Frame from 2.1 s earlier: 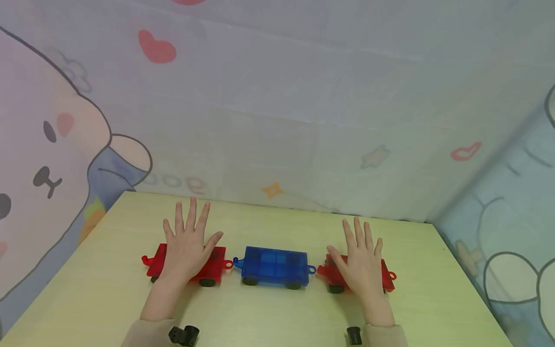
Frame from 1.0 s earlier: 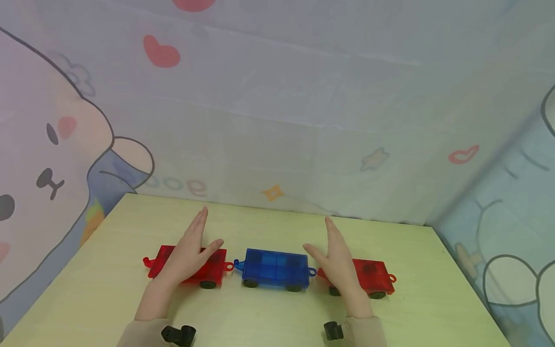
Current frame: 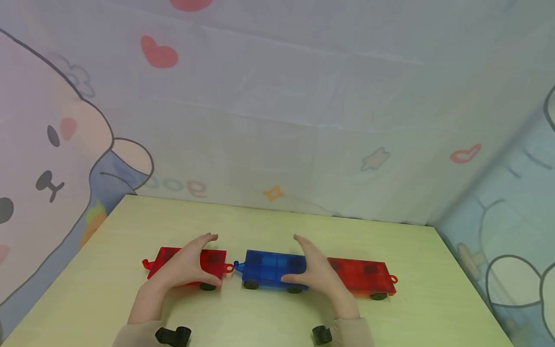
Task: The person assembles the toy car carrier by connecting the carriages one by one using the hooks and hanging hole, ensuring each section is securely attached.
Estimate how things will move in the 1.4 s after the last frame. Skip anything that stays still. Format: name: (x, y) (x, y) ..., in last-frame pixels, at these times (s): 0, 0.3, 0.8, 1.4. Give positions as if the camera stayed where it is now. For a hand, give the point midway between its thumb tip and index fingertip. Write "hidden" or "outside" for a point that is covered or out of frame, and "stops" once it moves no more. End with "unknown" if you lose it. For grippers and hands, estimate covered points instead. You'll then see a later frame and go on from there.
right hand: (285, 251) (282, 257) (282, 263) unknown

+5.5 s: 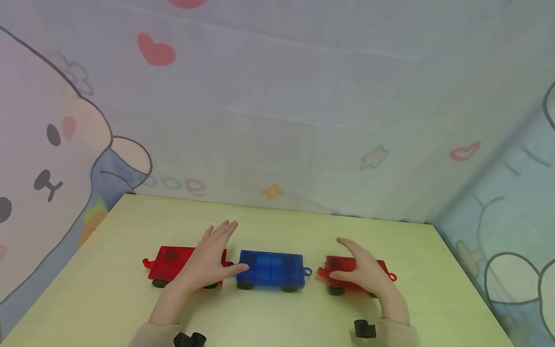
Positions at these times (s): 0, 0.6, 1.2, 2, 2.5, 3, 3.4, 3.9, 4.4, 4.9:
red toy carriage: (358, 275) (358, 275) (357, 275) (355, 275) (355, 275) (353, 275) (350, 275) stops
left hand: (243, 240) (264, 243) (274, 255) (275, 261) stops
right hand: (327, 250) (346, 260) (345, 264) (344, 264) (343, 265) (341, 264) (339, 265) stops

